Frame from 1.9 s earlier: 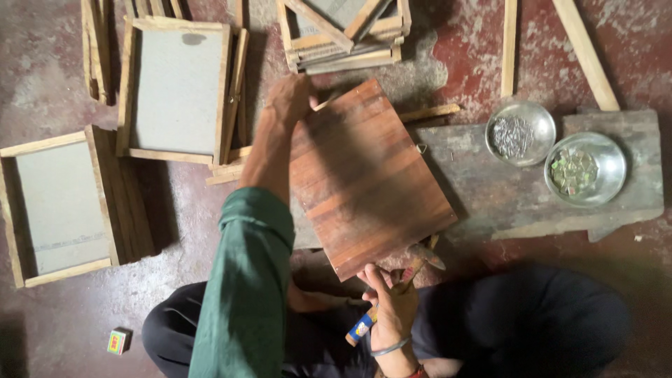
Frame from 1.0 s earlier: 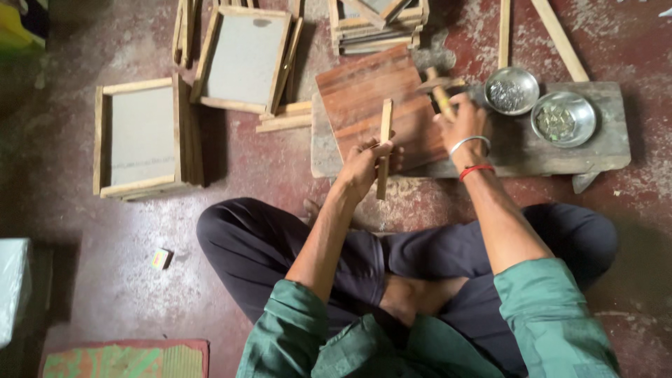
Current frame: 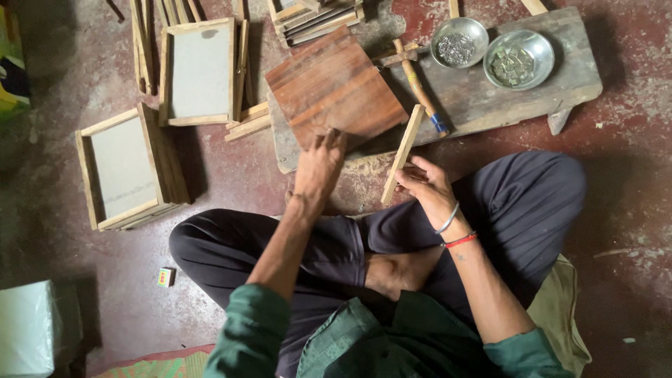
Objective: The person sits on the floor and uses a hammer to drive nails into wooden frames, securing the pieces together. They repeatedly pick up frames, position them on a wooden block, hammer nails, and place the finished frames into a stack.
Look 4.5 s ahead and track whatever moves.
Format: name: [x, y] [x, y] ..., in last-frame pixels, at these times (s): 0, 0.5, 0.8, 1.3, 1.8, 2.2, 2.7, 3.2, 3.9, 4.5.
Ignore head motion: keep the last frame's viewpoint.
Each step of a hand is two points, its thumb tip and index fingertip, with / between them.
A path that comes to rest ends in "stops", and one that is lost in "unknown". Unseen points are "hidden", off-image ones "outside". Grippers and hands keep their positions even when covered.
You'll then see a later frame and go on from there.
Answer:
reddish-brown backed wooden frame: [336, 92] [337, 82] [349, 98] [341, 94] [341, 93] [344, 85] [345, 85] [344, 87] [351, 91] [350, 99]
pale wooden strip: [403, 153] [366, 117] [339, 104] [334, 90] [334, 90] [341, 94] [341, 97] [341, 91] [346, 90] [343, 96]
left hand: [329, 146]/[339, 132] [273, 85]/[283, 82] [288, 104]/[299, 93] [307, 142]/[297, 91] [305, 152]/[288, 102] [312, 154]/[290, 96] [314, 152]/[292, 99] [312, 148]/[293, 101] [314, 147]/[301, 110] [306, 148]/[302, 118]
right hand: [399, 173]/[396, 166] [352, 150]/[349, 132] [325, 133]/[320, 110] [317, 117]/[328, 91] [325, 108]/[332, 92] [339, 108]/[343, 89] [342, 107]/[345, 86] [343, 108]/[352, 81] [348, 97]/[355, 79] [387, 64]/[395, 23]

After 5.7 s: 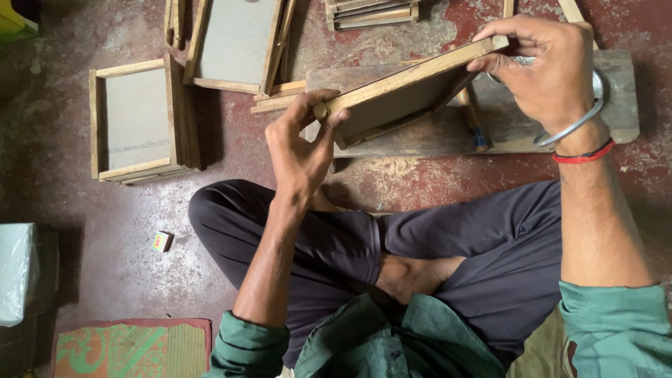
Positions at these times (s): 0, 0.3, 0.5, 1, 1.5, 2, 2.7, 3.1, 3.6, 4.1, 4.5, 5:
reddish-brown backed wooden frame: [407, 94] [411, 78] [388, 80] [381, 83] [376, 66] [371, 63] [374, 66] [373, 66] [372, 69] [372, 69] [369, 75] [369, 77]
pale wooden strip: [410, 77] [410, 70] [388, 94] [382, 121] [391, 117] hidden hidden hidden hidden hidden hidden hidden
left hand: [346, 112]/[333, 94] [333, 102]/[326, 87] [328, 115]/[293, 91] [308, 125]/[329, 128] [335, 125]/[344, 124] [336, 124]/[344, 123] [337, 124]/[346, 129] [334, 123]/[341, 130] [327, 119]/[333, 125] [328, 121]/[336, 129] [325, 122]/[329, 125] [335, 122]/[335, 130]
right hand: [475, 57]/[479, 38] [480, 55]/[485, 36] [458, 71]/[467, 57] [449, 118]/[448, 107] [424, 117]/[431, 98] [422, 107]/[427, 88] [430, 108]/[432, 88] [428, 105]/[426, 88] [425, 112]/[420, 97] [420, 112]/[418, 97] [416, 112]/[420, 97] [413, 112]/[420, 99]

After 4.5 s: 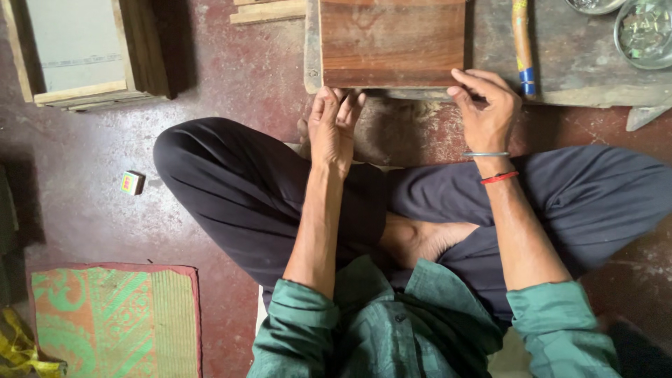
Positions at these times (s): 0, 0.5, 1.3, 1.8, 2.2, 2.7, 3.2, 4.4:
left hand: [330, 94]/[334, 97] [342, 94]/[342, 104] [340, 92]/[349, 94] [335, 88]/[348, 84] [336, 89]/[345, 91] [337, 92]/[346, 87] [420, 89]/[419, 90] [473, 140]/[477, 139]

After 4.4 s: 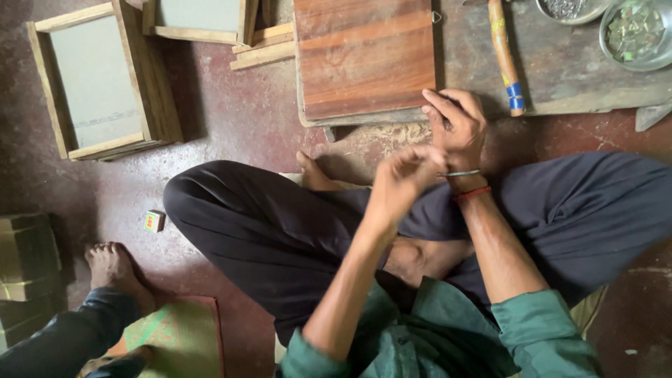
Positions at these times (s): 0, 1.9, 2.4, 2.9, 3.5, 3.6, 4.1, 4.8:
reddish-brown backed wooden frame: [365, 50] [360, 66] stops
small metal nail: hidden hidden hidden hidden [491, 75] [493, 76] [416, 155] [417, 146]
left hand: [440, 157]/[446, 156] [368, 175]/[389, 154] [368, 168]/[384, 151] [370, 166]/[384, 151] [365, 169]/[380, 156] [364, 169]/[380, 155] [410, 159]/[407, 153] [409, 154]/[407, 146]

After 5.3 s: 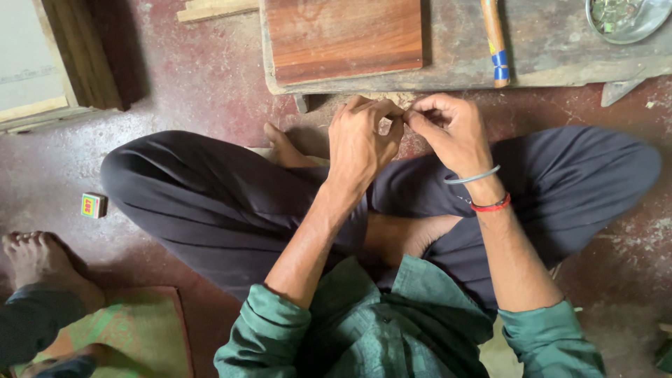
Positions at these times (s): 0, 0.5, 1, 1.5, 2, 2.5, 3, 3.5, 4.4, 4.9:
hammer with wooden handle: [494, 31] [494, 31] [513, 9] [511, 1] [404, 73] [394, 75] [395, 77] [402, 73] [398, 79] [405, 70]
small metal nail: [404, 113] [410, 57] [413, 60] [411, 60] stops
left hand: [396, 124]/[396, 114] [407, 65]/[404, 56] [408, 66]/[407, 62] [405, 70]/[405, 61] [403, 70]/[401, 61] stops
right hand: [410, 118]/[408, 112] [477, 67]/[476, 61] [526, 25]/[554, 2] [515, 1]/[517, 5] [442, 92]/[449, 69] [441, 92]/[449, 67] stops

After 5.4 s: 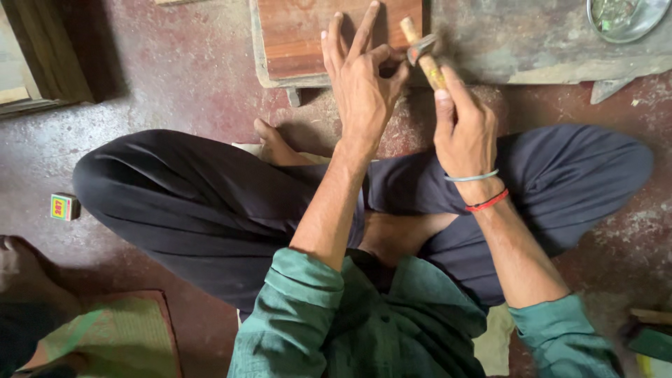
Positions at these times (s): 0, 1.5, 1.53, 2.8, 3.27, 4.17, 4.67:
hammer with wooden handle: [438, 82] [458, 59] [469, 52] [475, 60] [469, 62] [542, 20] hidden
left hand: [405, 63]/[399, 57] [375, 62]/[385, 42] [374, 63]/[384, 43] [381, 59]/[387, 42] stops
right hand: [447, 89]/[453, 61] [462, 80]/[471, 50] [470, 82]/[480, 51] [476, 82]/[484, 54] [473, 84]/[482, 53] [546, 18]/[558, 8] unknown

